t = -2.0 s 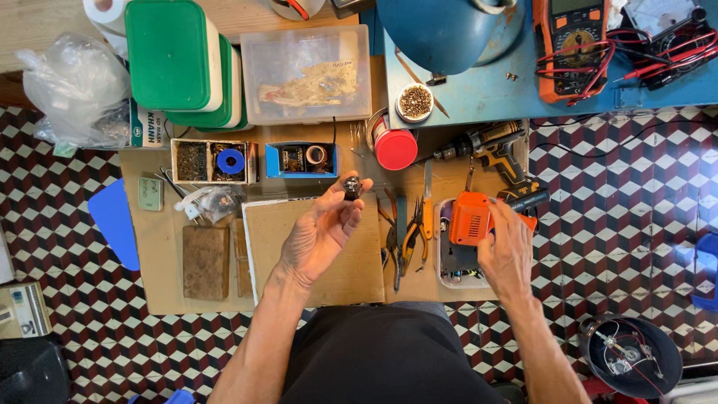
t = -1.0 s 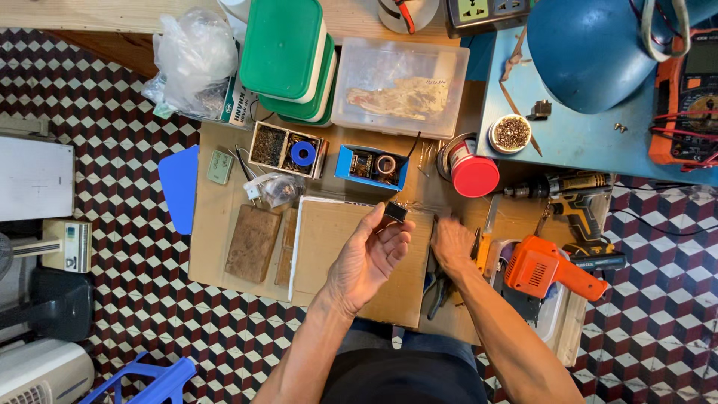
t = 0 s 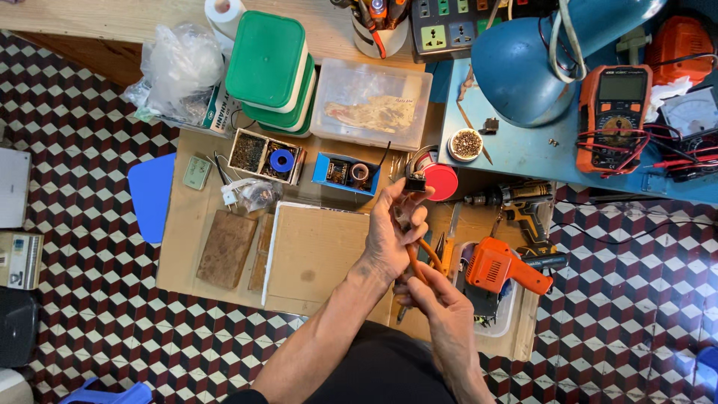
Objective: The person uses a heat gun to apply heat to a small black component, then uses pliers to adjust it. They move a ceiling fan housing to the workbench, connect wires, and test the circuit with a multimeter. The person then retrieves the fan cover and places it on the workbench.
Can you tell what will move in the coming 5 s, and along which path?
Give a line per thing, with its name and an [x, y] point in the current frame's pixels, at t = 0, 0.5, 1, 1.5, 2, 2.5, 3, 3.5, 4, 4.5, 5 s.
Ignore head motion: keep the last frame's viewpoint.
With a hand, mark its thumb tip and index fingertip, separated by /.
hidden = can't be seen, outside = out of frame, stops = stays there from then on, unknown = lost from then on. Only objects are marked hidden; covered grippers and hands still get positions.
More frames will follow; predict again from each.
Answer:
small black switch component: [414, 184] [446, 215] [452, 185] [445, 173] [445, 176] [448, 187] [448, 171] [462, 162] [462, 163] [463, 166] [462, 171]
orange-handled cutting pliers: [417, 254] [434, 276] [487, 240] [519, 196] [522, 184] [525, 186] [486, 199] [471, 191] [474, 188] [477, 188] [480, 181]
left hand: [394, 180]/[414, 183] [430, 207]/[453, 209] [436, 180]/[455, 185] [430, 169]/[445, 170] [428, 172]/[444, 173] [432, 184]/[448, 181] [431, 167]/[451, 162] [447, 157]/[465, 149] [447, 161]/[464, 150] [448, 167]/[461, 156] [447, 169]/[462, 158]
right hand: [416, 283]/[413, 265] [407, 291]/[408, 305] [464, 248]/[436, 243] [494, 206]/[478, 202] [500, 202]/[497, 217] [506, 195]/[512, 207] [473, 224]/[454, 214] [462, 210]/[437, 213] [467, 209]/[440, 210] [471, 208]/[445, 210] [473, 208]/[455, 220]

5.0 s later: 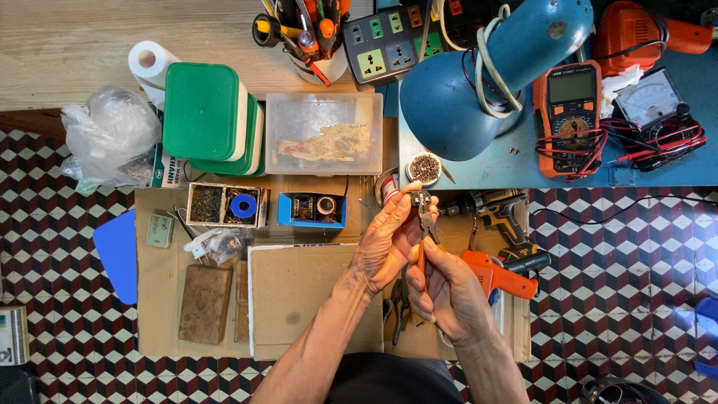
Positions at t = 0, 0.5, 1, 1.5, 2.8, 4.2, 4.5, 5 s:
small black switch component: [420, 200] [420, 199] [418, 208] [417, 214] [410, 207] [418, 230] [414, 233] [412, 237]
orange-handled cutting pliers: [427, 238] [432, 244] [434, 250] [430, 251] [454, 274] [441, 258] [439, 261] [438, 263]
left hand: [402, 201]/[418, 184] [403, 198]/[423, 195] [406, 198]/[416, 209] [409, 203]/[414, 212] [397, 202]/[405, 206] [413, 243]/[413, 218] [410, 248]/[411, 222] [409, 252]/[409, 227]
right hand: [437, 242]/[419, 261] [443, 246]/[414, 256] [444, 250]/[421, 258] [442, 252]/[426, 266] [427, 279]/[411, 279] [438, 266]/[446, 247] [433, 266]/[445, 247] [431, 267]/[445, 252]

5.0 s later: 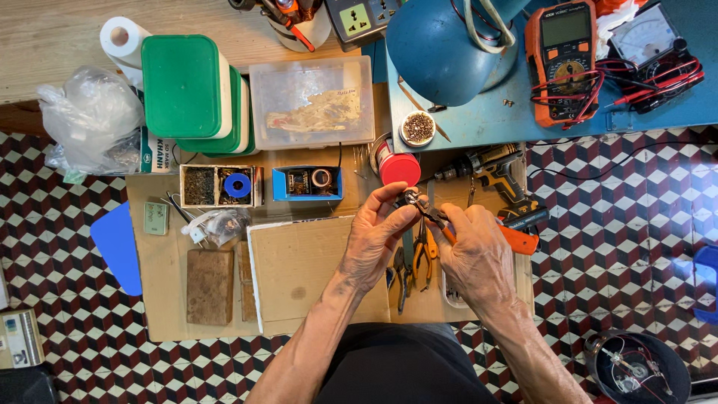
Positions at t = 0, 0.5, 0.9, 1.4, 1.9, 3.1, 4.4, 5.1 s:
small black switch component: [408, 198] [397, 206] [322, 245] [317, 248] [326, 231] [391, 214] outside outside
orange-handled cutting pliers: [436, 222] [427, 228] [346, 251] [340, 253] [366, 256] [410, 252] [414, 294] [414, 294]
left hand: [406, 213]/[405, 188] [396, 223]/[391, 199] [323, 244]/[321, 234] [325, 236]/[321, 230] [314, 230]/[328, 224] [374, 214]/[387, 210] outside outside
right hand: [430, 227]/[443, 211] [422, 239]/[441, 229] [342, 257]/[356, 257] [327, 258]/[343, 263] [352, 263]/[364, 260] [401, 262]/[409, 248] [457, 394]/[468, 378] outside

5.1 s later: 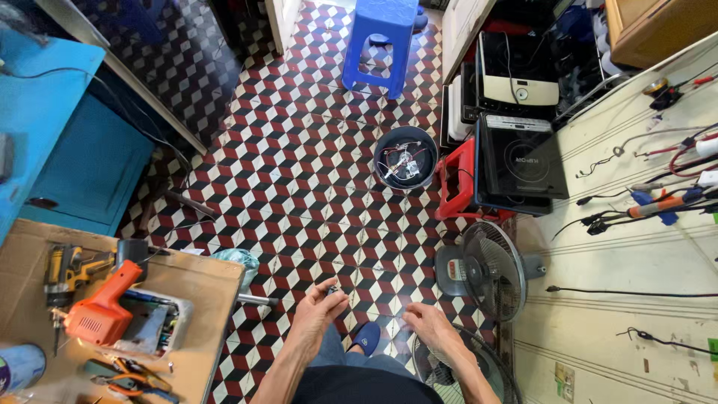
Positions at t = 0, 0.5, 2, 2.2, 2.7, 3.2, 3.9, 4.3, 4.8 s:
small black switch component: [333, 292] [343, 219] hidden hidden hidden hidden hidden hidden hidden
round gray appliance housing with wires: [405, 158] [405, 158] [405, 182] [405, 183] [407, 180] [393, 177] [240, 245] [140, 400] outside
left hand: [339, 289]/[335, 280] [335, 198]/[349, 208] [382, 146]/[376, 146] [380, 151]/[374, 151] [380, 150]/[377, 151] [351, 148]/[348, 150] [199, 330]/[198, 340] outside outside
right hand: [406, 315]/[407, 314] [424, 245]/[424, 249] [422, 151]/[437, 152] [426, 154]/[438, 155] [427, 148]/[432, 151] [423, 146]/[429, 148] [240, 189]/[236, 177] [103, 348]/[91, 337] outside

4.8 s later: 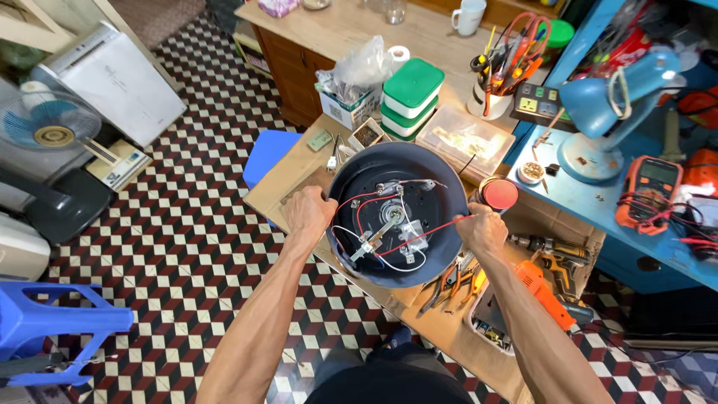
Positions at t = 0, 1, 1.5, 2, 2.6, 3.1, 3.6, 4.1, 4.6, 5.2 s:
round gray appliance housing with wires: [396, 214] [389, 204] [382, 212] [373, 204] stops
left hand: [333, 199]/[322, 198] [328, 195]/[319, 197] [316, 203]/[315, 193] [313, 189]/[311, 180] [412, 212]/[414, 212] [415, 221]/[415, 220] [430, 242]/[431, 240] [430, 246]/[431, 244] [430, 250]/[429, 250] [425, 246]/[427, 247]
right hand: [453, 211]/[459, 210] [451, 197]/[459, 195] [453, 212]/[471, 202] [411, 225]/[420, 210] [442, 216]/[437, 215] [439, 228]/[432, 232] [442, 251]/[438, 259] stops

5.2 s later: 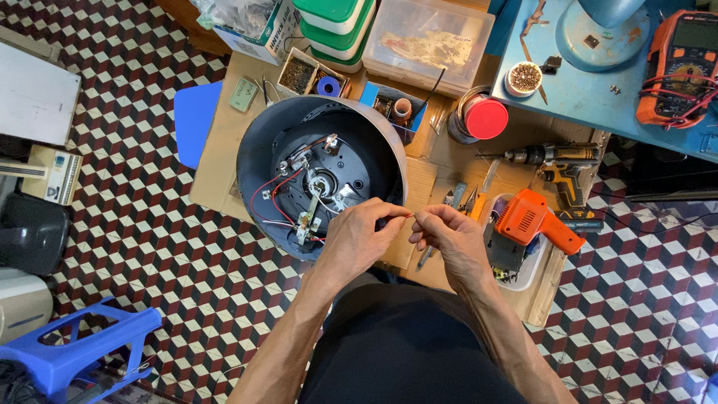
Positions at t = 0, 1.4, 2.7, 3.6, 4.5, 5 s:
left hand: [400, 222]/[404, 217] [321, 142]/[317, 131] [316, 140]/[315, 119] [306, 97]/[313, 90] [320, 134]/[328, 118] [346, 161]/[348, 156]
right hand: [424, 215]/[418, 219] [426, 213]/[427, 201] [337, 156]/[336, 160] [356, 120]/[356, 130] [366, 136]/[361, 140] [387, 168]/[376, 169]

